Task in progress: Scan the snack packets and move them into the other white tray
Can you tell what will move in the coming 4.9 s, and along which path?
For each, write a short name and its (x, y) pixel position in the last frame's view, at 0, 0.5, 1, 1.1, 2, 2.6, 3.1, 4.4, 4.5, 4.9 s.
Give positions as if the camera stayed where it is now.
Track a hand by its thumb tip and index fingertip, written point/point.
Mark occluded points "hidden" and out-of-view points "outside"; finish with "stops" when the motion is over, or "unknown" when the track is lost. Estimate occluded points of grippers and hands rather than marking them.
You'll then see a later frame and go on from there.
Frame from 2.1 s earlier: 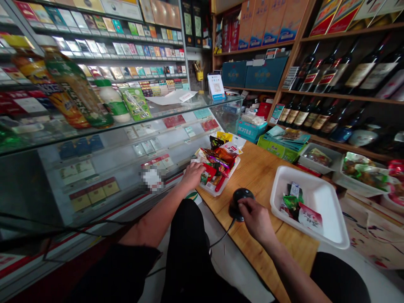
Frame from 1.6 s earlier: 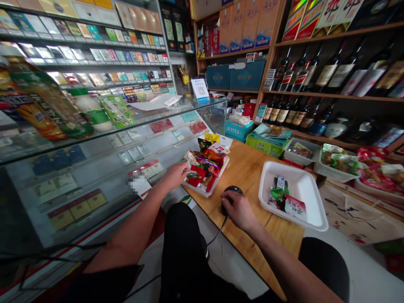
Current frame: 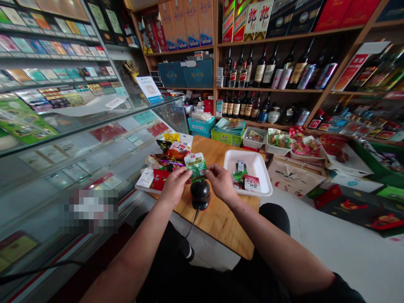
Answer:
green and white snack packet: (196, 165) (201, 163) (203, 166) (203, 167) (204, 169) (222, 167) (239, 176) (244, 181) stops
left hand: (192, 171)/(194, 170) (196, 166)/(196, 168) (198, 167)/(199, 168) (198, 168)/(200, 169) (198, 167)/(200, 167) (219, 167)/(219, 161) (238, 175)/(241, 168) (166, 186)/(162, 180) (165, 187)/(160, 181) (160, 190)/(156, 182)
right hand: (207, 171)/(206, 173) (211, 169)/(211, 174) (212, 171)/(210, 175) (211, 172)/(209, 176) (211, 174)/(209, 177) (231, 172)/(228, 174) (253, 178)/(248, 172) (179, 175)/(174, 172) (175, 174)/(171, 171) (163, 173)/(161, 167)

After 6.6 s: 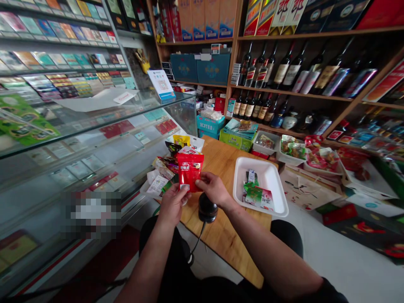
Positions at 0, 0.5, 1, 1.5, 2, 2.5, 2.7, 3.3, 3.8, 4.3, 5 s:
small red snack packet: (189, 171) (207, 170) (216, 168) (216, 172) (214, 174) (220, 170) (227, 167) (253, 179) (249, 185) (248, 187) (247, 189)
left hand: (189, 187)/(187, 183) (205, 179)/(204, 177) (214, 175)/(212, 175) (214, 177)/(213, 178) (212, 180)/(211, 180) (216, 174)/(216, 176) (224, 174)/(224, 175) (254, 189)/(251, 183) (274, 201)/(269, 194) (277, 212)/(268, 200) (257, 228)/(248, 207)
right hand: (197, 181)/(196, 178) (216, 177)/(215, 179) (225, 175)/(224, 176) (224, 177)/(224, 181) (222, 180)/(221, 181) (228, 176)/(228, 176) (237, 175)/(236, 174) (264, 187)/(265, 183) (270, 180)/(270, 176) (260, 175)/(260, 171) (236, 180)/(236, 174)

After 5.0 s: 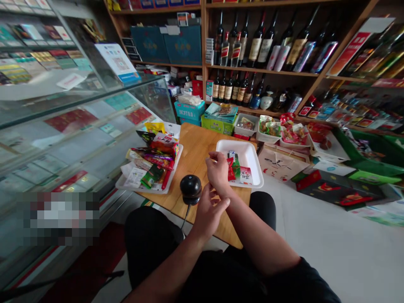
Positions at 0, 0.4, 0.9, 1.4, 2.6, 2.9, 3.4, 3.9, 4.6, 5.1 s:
dark green snack packet: (152, 176) (152, 176) (149, 177) (149, 177) (188, 159) (191, 160) (191, 165) (191, 166) (195, 160) (213, 159)
left hand: (227, 198)/(220, 182) (173, 190)/(172, 184) (144, 192)/(140, 185) (136, 184)/(130, 179) (181, 161)/(181, 161) (184, 161)/(185, 162) (183, 164)/(185, 164) (183, 165)/(185, 165) (187, 160)/(188, 161) (208, 156)/(209, 160)
right hand: (210, 159)/(210, 154) (173, 171)/(171, 169) (149, 183)/(151, 174) (153, 177)/(151, 174) (197, 160)/(197, 164) (200, 162)/(200, 165) (200, 167)/(199, 169) (200, 168)/(199, 170) (202, 164)/(201, 166) (221, 160)/(218, 160)

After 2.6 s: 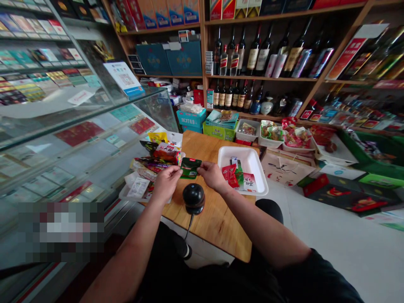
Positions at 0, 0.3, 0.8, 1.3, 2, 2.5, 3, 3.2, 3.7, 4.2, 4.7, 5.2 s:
dark green snack packet: (190, 167) (194, 168) (194, 173) (193, 174) (197, 168) (215, 167) (238, 172) (241, 171) (242, 170) (244, 172) stops
red and rainbow candy bag: (167, 152) (167, 152) (167, 152) (167, 152) (167, 152) (167, 152) (167, 152) (167, 152) (167, 152) (169, 153) (180, 149) (188, 158)
left hand: (183, 170)/(184, 170) (186, 170)/(188, 171) (185, 173)/(188, 172) (185, 174)/(188, 174) (189, 169)/(191, 169) (211, 164)/(211, 168) (233, 173)/(237, 168) (237, 173)/(241, 166) (203, 162)/(199, 157) (185, 164)/(184, 158) (180, 152)/(176, 144) (183, 160)/(180, 152)
right hand: (199, 169)/(200, 173) (203, 170)/(202, 174) (202, 175)/(201, 178) (203, 176)/(201, 179) (205, 172)/(204, 174) (223, 168)/(220, 168) (251, 175)/(245, 166) (254, 173)/(253, 163) (244, 171)/(243, 166) (234, 175)/(232, 170) (217, 171)/(214, 166) (198, 164)/(198, 165)

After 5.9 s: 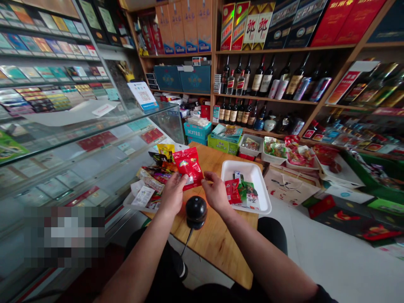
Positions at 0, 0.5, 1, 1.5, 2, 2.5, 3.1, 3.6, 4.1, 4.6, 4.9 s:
red and rainbow candy bag: (189, 167) (193, 170) (196, 171) (198, 178) (197, 181) (198, 181) (200, 177) (224, 174) (245, 184) (250, 189) (250, 192)
left hand: (189, 175)/(189, 171) (189, 173)/(190, 176) (193, 176)/(193, 178) (195, 181)/(195, 183) (195, 183)/(195, 185) (196, 183)/(196, 185) (199, 180)/(198, 181) (226, 178)/(224, 174) (250, 188)/(244, 178) (248, 192)/(243, 183) (228, 195)/(225, 187)
right hand: (203, 181)/(202, 176) (204, 179)/(202, 180) (209, 183)/(208, 180) (212, 188)/(210, 186) (212, 190)/(210, 189) (212, 191)/(211, 189) (213, 189)/(212, 186) (236, 187)/(234, 186) (260, 197)/(260, 193) (258, 198)/(257, 194) (241, 194)/(239, 192)

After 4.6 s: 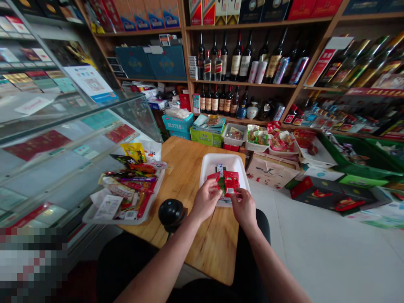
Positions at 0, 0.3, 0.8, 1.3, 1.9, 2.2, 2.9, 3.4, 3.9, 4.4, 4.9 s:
thin red sausage stick: hidden hidden hidden (135, 192) (134, 188) (138, 199) (166, 191) (173, 193) (174, 194) (173, 193) (188, 185)
left hand: (221, 190)/(218, 181) (196, 199)/(194, 189) (129, 223)/(128, 216) (112, 235)/(111, 227) (113, 223)/(113, 216) (115, 208)/(115, 202) (145, 197)/(145, 192) (153, 193)/(158, 193) (154, 193)/(159, 194) (155, 193)/(159, 193) (171, 185)/(174, 183)
right hand: (235, 194)/(234, 190) (214, 194)/(214, 190) (160, 198)/(158, 198) (139, 198)/(146, 193) (149, 189)/(155, 191) (158, 197)/(160, 200) (185, 187)/(187, 187) (193, 189)/(194, 190) (193, 191)/(194, 192) (194, 190)/(194, 192) (208, 187)/(207, 185)

